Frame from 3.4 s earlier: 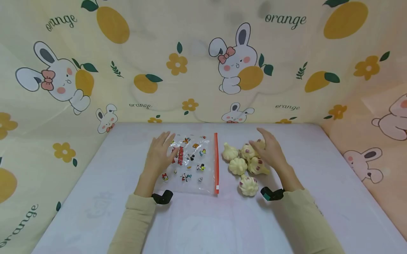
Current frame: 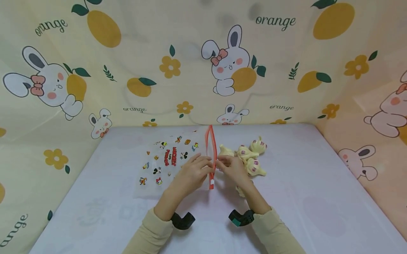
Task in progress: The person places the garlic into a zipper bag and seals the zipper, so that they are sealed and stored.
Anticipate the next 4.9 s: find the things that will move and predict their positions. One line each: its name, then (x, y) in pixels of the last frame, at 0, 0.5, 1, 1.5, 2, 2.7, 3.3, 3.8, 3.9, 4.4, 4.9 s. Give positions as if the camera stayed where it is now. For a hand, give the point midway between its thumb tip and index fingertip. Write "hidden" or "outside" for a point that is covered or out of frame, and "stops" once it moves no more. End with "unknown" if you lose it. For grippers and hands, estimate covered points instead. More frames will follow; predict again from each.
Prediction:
clear cartoon-printed bag with red zipper: (176, 161) (178, 162) (177, 163) (178, 164) (177, 163) (185, 162) stops
left hand: (215, 171) (218, 172) (216, 165) (214, 163) (202, 155) (190, 145) (193, 144) stops
right hand: (220, 159) (222, 160) (221, 161) (220, 162) (221, 164) (227, 161) (228, 157) (247, 157) (252, 157) (259, 159) (259, 162)

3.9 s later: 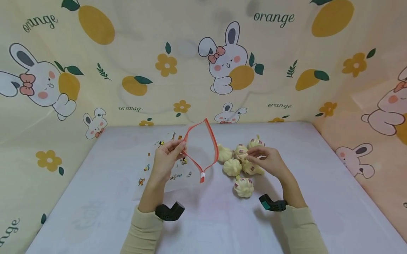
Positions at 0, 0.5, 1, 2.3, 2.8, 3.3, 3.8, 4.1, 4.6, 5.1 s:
garlic bulb with purple marks: (251, 167) (251, 167) (251, 165) (251, 166) (252, 165) (252, 162) (247, 157) (244, 154) (239, 152) (231, 152)
right hand: (250, 156) (257, 158) (257, 161) (255, 163) (257, 163) (259, 160) (254, 154) (251, 152) (246, 150) (238, 150)

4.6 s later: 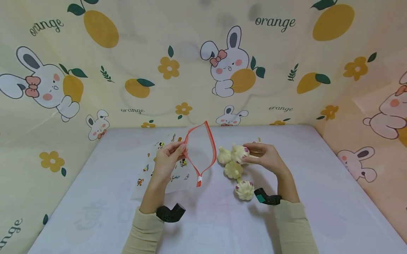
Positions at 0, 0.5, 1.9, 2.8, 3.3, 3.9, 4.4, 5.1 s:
garlic bulb with purple marks: (240, 155) (232, 154) (218, 152) hidden hidden hidden hidden hidden
left hand: (190, 145) (190, 145) (191, 144) (184, 141) stops
right hand: (247, 152) (239, 152) (225, 152) (223, 154) (230, 157) (236, 165) (238, 168) (238, 171)

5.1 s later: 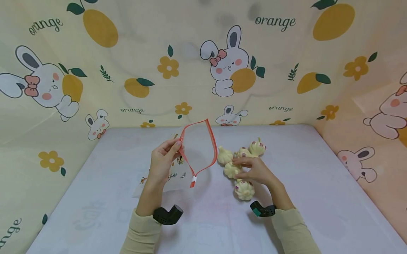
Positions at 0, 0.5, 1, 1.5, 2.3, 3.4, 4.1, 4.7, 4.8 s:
pale garlic bulb: (232, 170) (232, 170) (232, 170) (234, 170) (235, 168) (232, 158) (230, 157) (229, 155) (228, 154)
right hand: (237, 171) (238, 171) (239, 170) (239, 168) (241, 165) (240, 155) (238, 152) stops

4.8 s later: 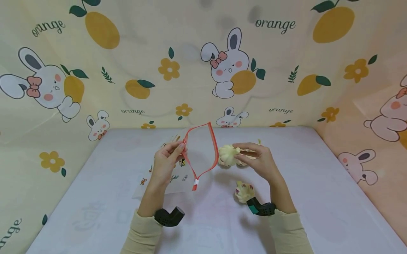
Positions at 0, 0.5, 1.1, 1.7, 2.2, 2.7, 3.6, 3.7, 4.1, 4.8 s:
pale garlic bulb: (228, 155) (229, 152) (225, 150) (216, 153) (211, 158) (210, 160) hidden hidden hidden hidden
right hand: (238, 152) (239, 151) (236, 149) (227, 153) (221, 156) (219, 158) (227, 160) (230, 162) (237, 166) (244, 180)

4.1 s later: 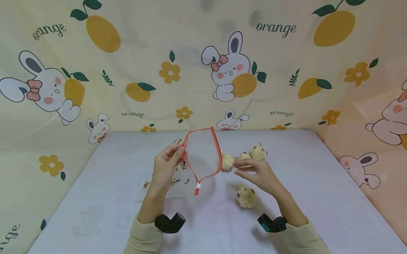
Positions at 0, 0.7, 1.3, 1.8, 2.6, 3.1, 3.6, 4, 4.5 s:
garlic bulb with purple marks: (246, 197) (246, 197) (246, 197) (246, 197) (245, 195) (243, 186) (238, 179) (236, 172) (236, 167)
right hand: (238, 170) (246, 183) (249, 194) (249, 196) (248, 194) (246, 186) (242, 178) (240, 172) (240, 168)

